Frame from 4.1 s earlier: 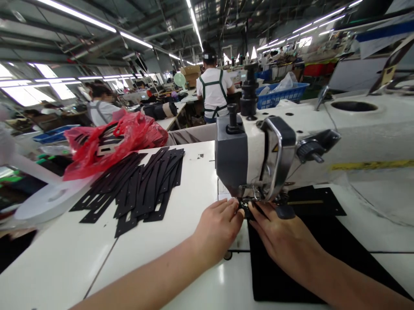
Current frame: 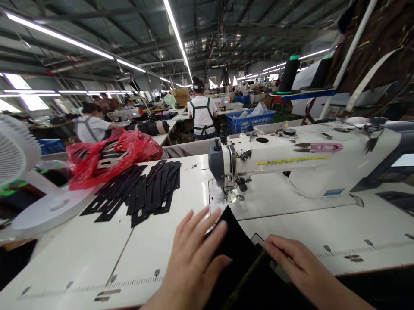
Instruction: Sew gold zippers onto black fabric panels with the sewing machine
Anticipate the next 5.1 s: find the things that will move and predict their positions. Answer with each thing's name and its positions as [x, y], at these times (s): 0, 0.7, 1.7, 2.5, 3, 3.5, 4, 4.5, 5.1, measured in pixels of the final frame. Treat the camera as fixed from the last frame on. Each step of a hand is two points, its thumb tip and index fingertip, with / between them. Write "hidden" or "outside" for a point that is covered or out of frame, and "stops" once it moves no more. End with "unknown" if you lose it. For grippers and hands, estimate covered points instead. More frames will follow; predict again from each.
black fabric panel with gold zipper and trim: [243, 276] [240, 273] [237, 275] [233, 277] [230, 278] [231, 280] [224, 285] [224, 277] [222, 266]
left hand: [224, 249]/[225, 223] [238, 240]/[237, 243] [233, 244]/[236, 240] [236, 237]/[234, 239] [238, 235]/[231, 239] [238, 236]/[233, 228] [226, 224]/[230, 218] [224, 233]/[216, 235] [221, 260]/[231, 229]
right hand: [263, 244]/[274, 264] [244, 229]/[253, 248] [239, 233]/[250, 251] [240, 238]/[250, 250] [242, 245]/[250, 253] [238, 239]/[248, 248] [242, 254]/[242, 259] [231, 226]/[232, 232] [241, 231]/[239, 221]

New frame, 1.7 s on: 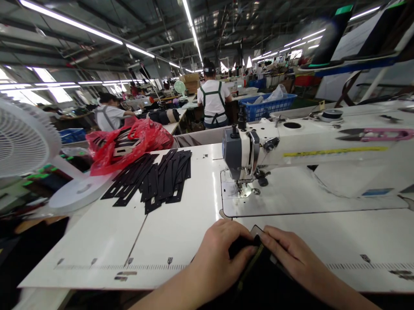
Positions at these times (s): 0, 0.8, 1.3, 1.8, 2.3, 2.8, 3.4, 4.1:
black fabric panel with gold zipper and trim: [256, 280] [250, 281] [247, 282] [248, 284] [240, 287] [239, 276] [236, 264] [239, 265]
left hand: [250, 244]/[254, 241] [254, 238]/[251, 238] [256, 236]/[248, 238] [257, 238]/[250, 226] [242, 222]/[246, 216] [239, 229]/[230, 231] [236, 258]/[247, 226] [239, 254]/[241, 218]
right hand: [258, 233]/[269, 254] [258, 238]/[270, 252] [261, 247]/[270, 257] [256, 239]/[268, 250] [260, 256]/[260, 261] [247, 223]/[248, 230] [258, 229]/[256, 217] [270, 235]/[247, 220]

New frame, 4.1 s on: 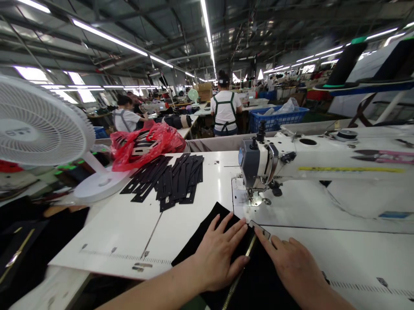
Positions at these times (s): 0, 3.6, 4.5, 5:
black fabric panel with gold zipper: hidden hidden [339, 259] [335, 291]
left hand: [249, 260]/[252, 225] [242, 266]/[238, 228] [277, 252]/[272, 235] [295, 249]/[295, 241]
right hand: [280, 246]/[258, 228] outside [330, 205]/[323, 208] [359, 238]/[329, 231]

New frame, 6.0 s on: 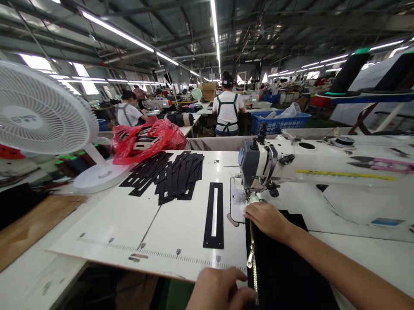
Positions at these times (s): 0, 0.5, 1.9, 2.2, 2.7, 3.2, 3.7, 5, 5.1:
black fabric panel with gold zipper: [285, 263] [288, 258] [289, 254] [287, 255] [288, 257] [292, 259] [293, 261] [289, 258] [289, 255]
black slotted zipper trim strip: [215, 213] [215, 213] [215, 213] [216, 212] [219, 223] [219, 231] [219, 231] [220, 236] [221, 248]
left hand: [253, 290]/[249, 283] [270, 295]/[259, 218] [267, 288]/[256, 216] [231, 263]/[226, 208] [255, 303]/[252, 256] [262, 296]/[262, 270] [264, 296]/[269, 284] [216, 304]/[224, 247] [210, 293]/[224, 255]
right hand: [245, 214]/[247, 217] [297, 219]/[305, 225] [282, 285]/[267, 272] [271, 227]/[258, 216] [262, 207]/[255, 207] [259, 206]/[258, 207] [258, 207]/[257, 207] [274, 220]/[267, 213] [272, 224]/[264, 214]

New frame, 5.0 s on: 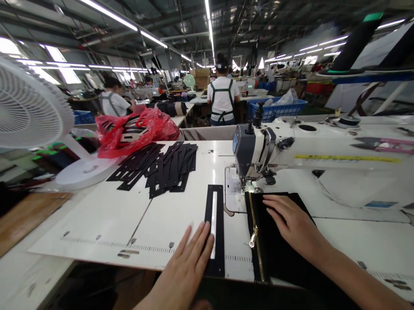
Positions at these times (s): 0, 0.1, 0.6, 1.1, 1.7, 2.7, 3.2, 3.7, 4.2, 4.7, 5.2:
black fabric panel with gold zipper: [285, 245] [284, 243] [285, 241] [287, 244] [279, 239] [279, 235] [280, 228] [279, 223] [279, 213] [277, 210] [277, 215]
black slotted zipper trim strip: [214, 227] [216, 239] [217, 229] [216, 235] [246, 239] [247, 229] [249, 227] [250, 224] [252, 215] [253, 211] [252, 215]
left hand: [212, 293]/[218, 239] [205, 283]/[218, 247] [213, 221]/[223, 210] [214, 213]/[226, 200] [239, 216]/[246, 208] [240, 214]/[246, 207] [245, 211]/[250, 206] [245, 212]/[251, 205] [247, 199]/[253, 194] stops
right hand: [270, 208]/[263, 203] [268, 213]/[259, 203] [268, 215]/[254, 203] [266, 215]/[253, 203] [264, 217]/[247, 199] [255, 220]/[246, 202] [261, 220]/[248, 202] [261, 222]/[249, 204] [263, 205]/[250, 190] stops

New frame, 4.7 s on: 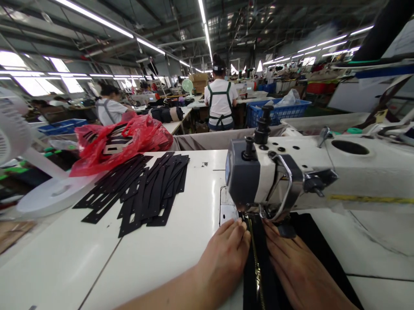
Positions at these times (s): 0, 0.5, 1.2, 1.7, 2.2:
black fabric panel with gold zipper: [294, 267] [296, 277] [295, 277] [296, 267] [291, 247]
black slotted zipper trim strip: [257, 265] [257, 273] [259, 273] [257, 266] [255, 246]
left hand: [249, 243]/[256, 234] [249, 241]/[254, 233] [246, 238]/[253, 234] [249, 247]/[253, 245] [246, 230]/[249, 230]
right hand: [272, 255]/[253, 229] [273, 253]/[252, 228] [271, 243]/[253, 223] [272, 253]/[252, 235] [268, 233]/[249, 217]

